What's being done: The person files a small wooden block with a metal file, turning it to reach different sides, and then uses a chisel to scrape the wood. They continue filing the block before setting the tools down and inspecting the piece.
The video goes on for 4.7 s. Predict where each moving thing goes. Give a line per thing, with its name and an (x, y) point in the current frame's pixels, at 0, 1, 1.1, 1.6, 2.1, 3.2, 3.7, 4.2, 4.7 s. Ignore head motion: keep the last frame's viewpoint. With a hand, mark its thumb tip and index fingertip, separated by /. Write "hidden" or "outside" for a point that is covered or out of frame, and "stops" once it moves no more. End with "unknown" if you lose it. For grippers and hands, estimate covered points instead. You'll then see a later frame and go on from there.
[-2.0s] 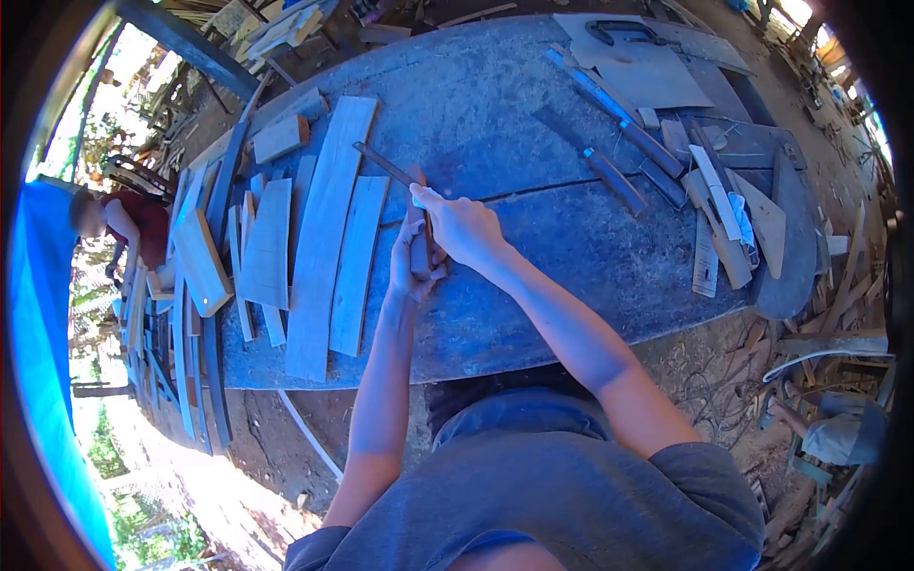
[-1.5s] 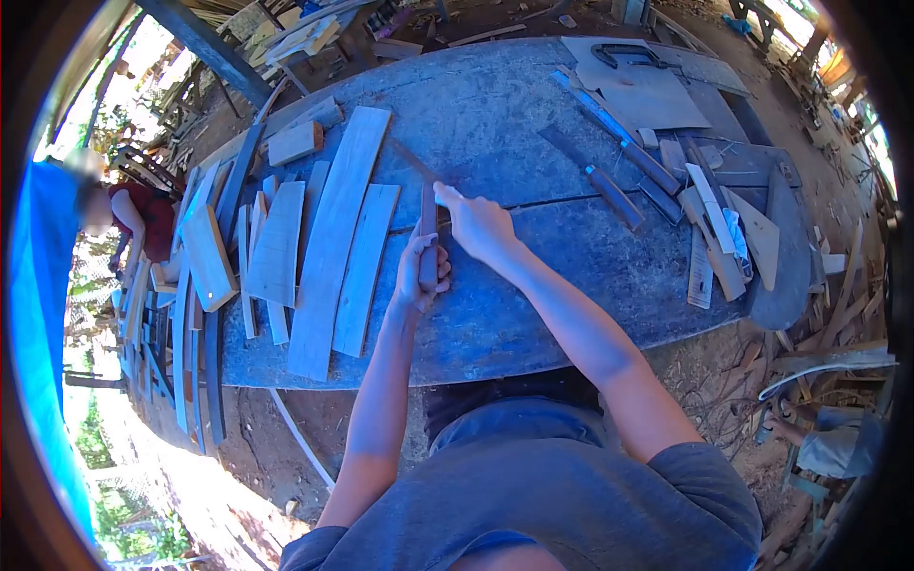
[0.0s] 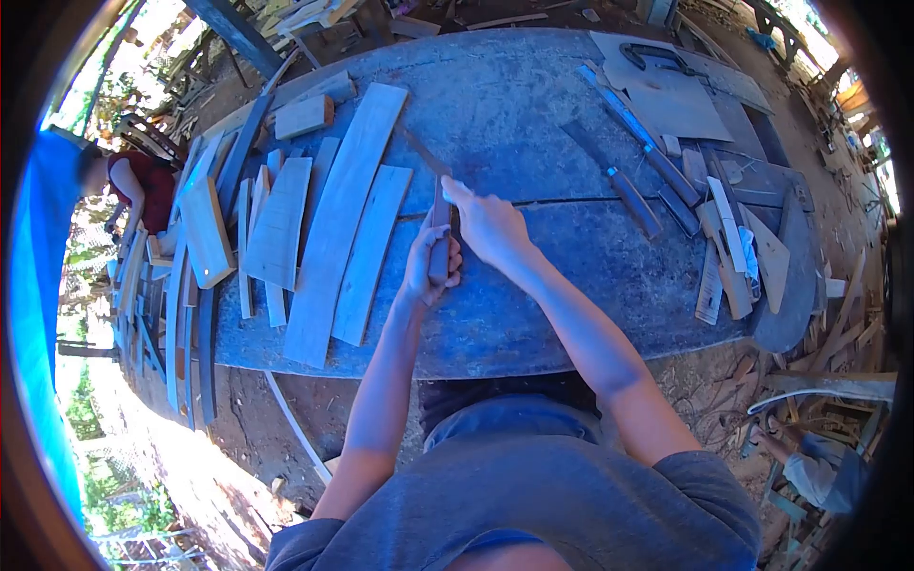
small reddish-brown wooden block: (440, 226) (440, 229) (438, 231) (435, 227) (441, 226) (449, 225) (453, 219) (460, 216) (453, 212)
metal file with cloth-wrapped handle: (443, 174) (437, 165) (434, 170) (435, 195) (438, 177) (551, 150) (540, 153) (506, 201) (443, 232)
left hand: (441, 224)/(443, 208) (442, 225)/(451, 218) (440, 224)/(449, 213) (438, 225)/(450, 217) (446, 230)/(438, 207) (432, 214)/(466, 225) (436, 224)/(460, 217) (443, 224)/(462, 222) (437, 227)/(447, 209)
right hand: (467, 210)/(451, 183) (458, 195)/(445, 168) (460, 205)/(446, 176) (461, 227)/(447, 202) (469, 221)/(453, 189) (498, 234)/(498, 220) (553, 180)/(559, 164) (515, 245)/(516, 221) (488, 273)/(487, 234)

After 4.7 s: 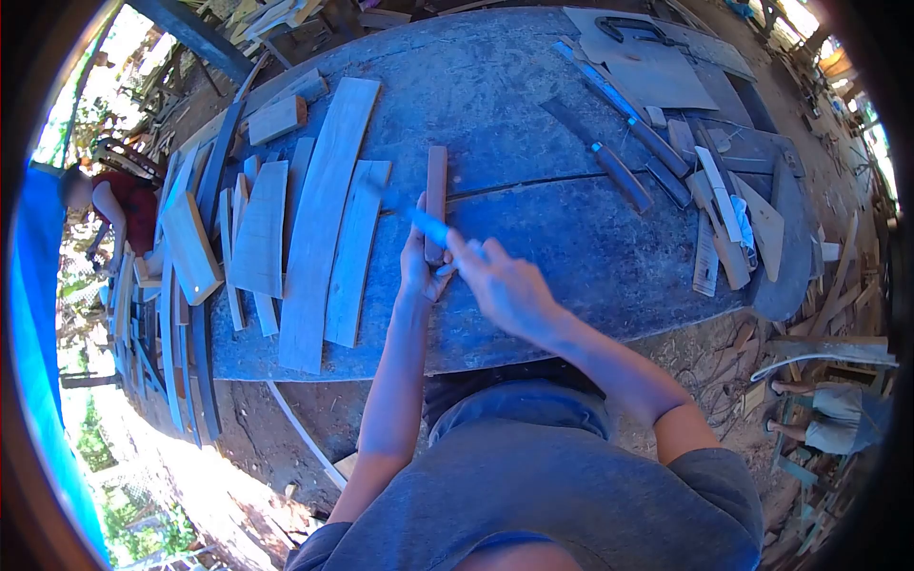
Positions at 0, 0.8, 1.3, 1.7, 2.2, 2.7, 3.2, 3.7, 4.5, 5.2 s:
metal file with cloth-wrapped handle: (426, 224) (425, 168) (424, 179) (439, 166) (429, 203) (424, 220) (430, 205) (433, 175) (414, 210) (461, 135)
left hand: (421, 219)/(430, 199) (419, 216)/(434, 204) (422, 213)/(434, 196) (422, 213)/(437, 200) (422, 218)/(435, 205) (423, 225)/(436, 215) (426, 220)/(438, 210) (427, 220)/(433, 202) (420, 224)/(426, 210) (405, 211)/(443, 214)
right hand: (476, 262)/(471, 222) (450, 203)/(436, 171) (453, 217)/(436, 185) (459, 195)/(443, 163) (464, 237)/(449, 212) (464, 250)/(440, 223) (465, 238)/(447, 207) (455, 203)/(433, 175) (463, 252)/(439, 225) (481, 162)/(470, 145)

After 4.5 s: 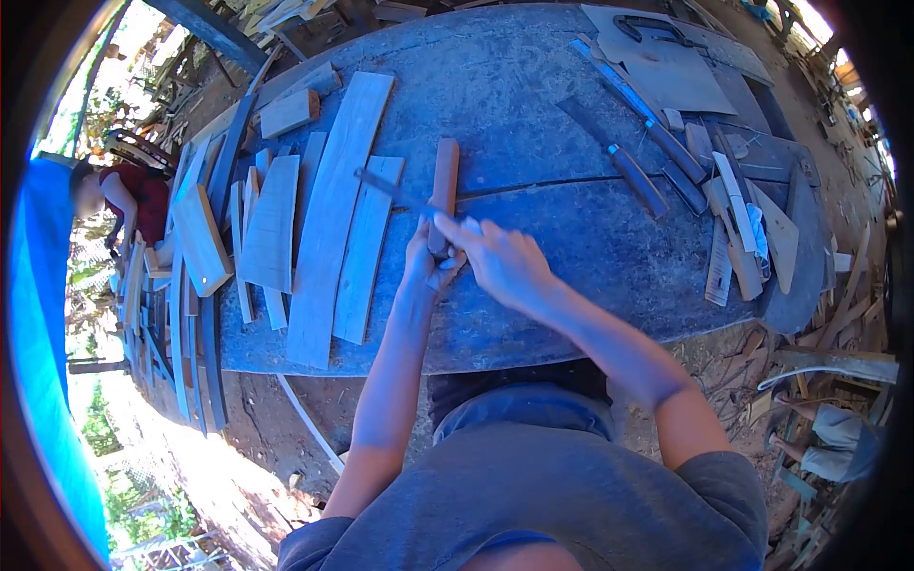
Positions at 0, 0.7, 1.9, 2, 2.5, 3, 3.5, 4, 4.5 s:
metal file with cloth-wrapped handle: (426, 210) (475, 133) (448, 179) (454, 145) (453, 154) (445, 179) (455, 140) (450, 156) (451, 168)
left hand: (432, 222)/(438, 208) (416, 210)/(455, 213) (447, 225)/(453, 208) (451, 225)/(455, 207) (450, 222)/(448, 200) (449, 220)/(461, 223) (448, 222)/(458, 216) (446, 221)/(457, 210) (448, 226)/(459, 220)
right hand: (475, 253)/(451, 225) (495, 161)/(484, 143) (482, 208)/(465, 178) (477, 183)/(462, 155) (483, 196)/(465, 164) (482, 208)/(461, 177) (476, 168)/(459, 138) (479, 183)/(459, 153) (485, 201)/(462, 176)

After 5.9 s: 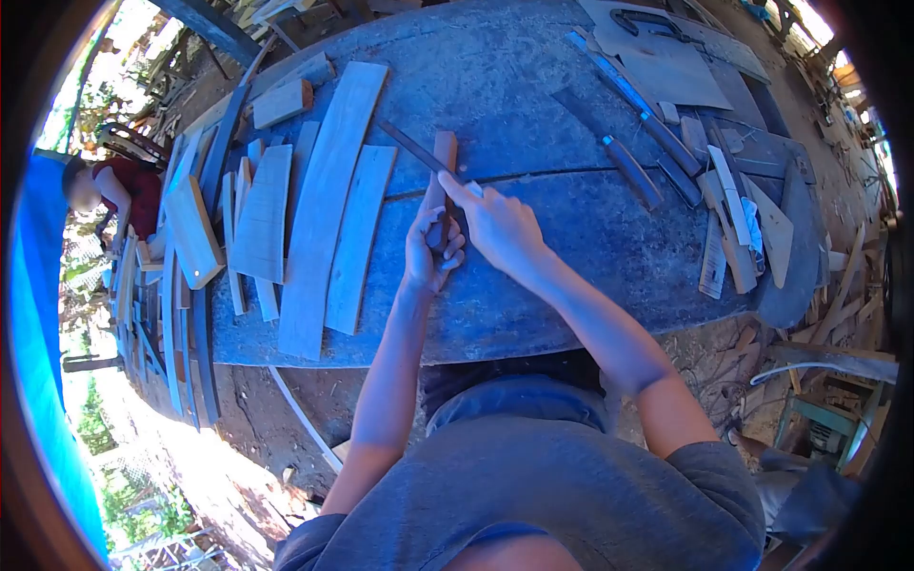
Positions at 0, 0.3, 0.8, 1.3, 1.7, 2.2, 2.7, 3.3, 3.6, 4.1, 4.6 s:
small reddish-brown wooden block: (437, 193) (437, 191) (450, 189) (435, 190) (435, 189) (438, 189) (442, 188) (463, 198) stops
metal file with cloth-wrapped handle: (438, 168) (440, 158) (489, 129) (436, 174) (438, 165) (441, 156) (459, 125) (515, 141) stops
left hand: (435, 206)/(446, 217) (431, 205)/(445, 221) (442, 208)/(456, 209) (433, 203)/(445, 197) (432, 204)/(446, 220) (437, 209)/(449, 226) (443, 207)/(450, 196) (324, 325)/(350, 299) (183, 542)/(187, 534) outside outside
right hand: (475, 200)/(453, 169) (474, 197)/(451, 166) (507, 171)/(496, 142) (468, 213)/(449, 181) (471, 197)/(449, 164) (472, 190)/(451, 164) (477, 148)/(460, 122) (531, 175)/(527, 144) (531, 173)/(526, 146) stops

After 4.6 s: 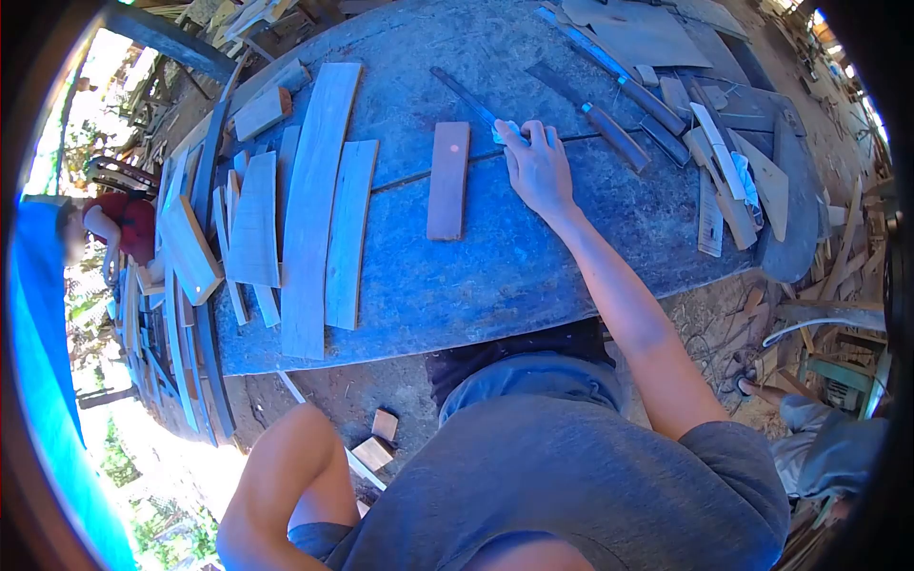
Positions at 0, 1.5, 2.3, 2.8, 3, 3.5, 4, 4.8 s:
small reddish-brown wooden block: (448, 181) (448, 181) (448, 181) (448, 181) (448, 181) (435, 178) (441, 164) (434, 160)
metal file with cloth-wrapped handle: (488, 117) (494, 112) (495, 113) (492, 110) (490, 108) (497, 106) (495, 108) (446, 123)
left hand: outside outside outside (138, 543)/(162, 564) (464, 174)/(410, 106) (422, 188)/(430, 176) (390, 193)/(419, 163) (421, 182)/(433, 158)
right hand: (510, 147)/(502, 123) (513, 144)/(505, 119) (513, 146)/(504, 119) (512, 144)/(504, 120) (512, 144)/(505, 120) (523, 139)/(512, 107) (467, 216)/(474, 173) (495, 176)/(483, 138)

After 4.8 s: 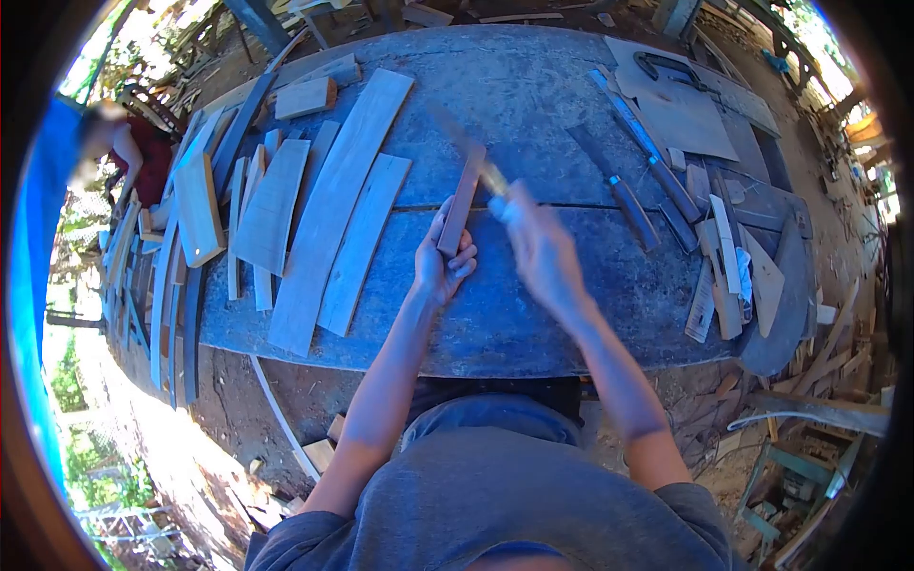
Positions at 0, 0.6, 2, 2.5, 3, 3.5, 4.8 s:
metal file with cloth-wrapped handle: (487, 171) (435, 221) (492, 147) (525, 149) (505, 169) (478, 190) (488, 164)
left hand: (445, 219)/(462, 198) (440, 219)/(449, 206) (440, 220)/(460, 204) (439, 222)/(482, 225) (434, 225)/(472, 225) (436, 228)/(463, 217) (466, 241)/(455, 206)
right hand: (518, 233)/(516, 194) (480, 268)/(467, 231) (509, 174)/(499, 152) (528, 179)/(530, 157) (517, 199)/(519, 173) (498, 223)/(490, 195) (504, 205)/(502, 175)

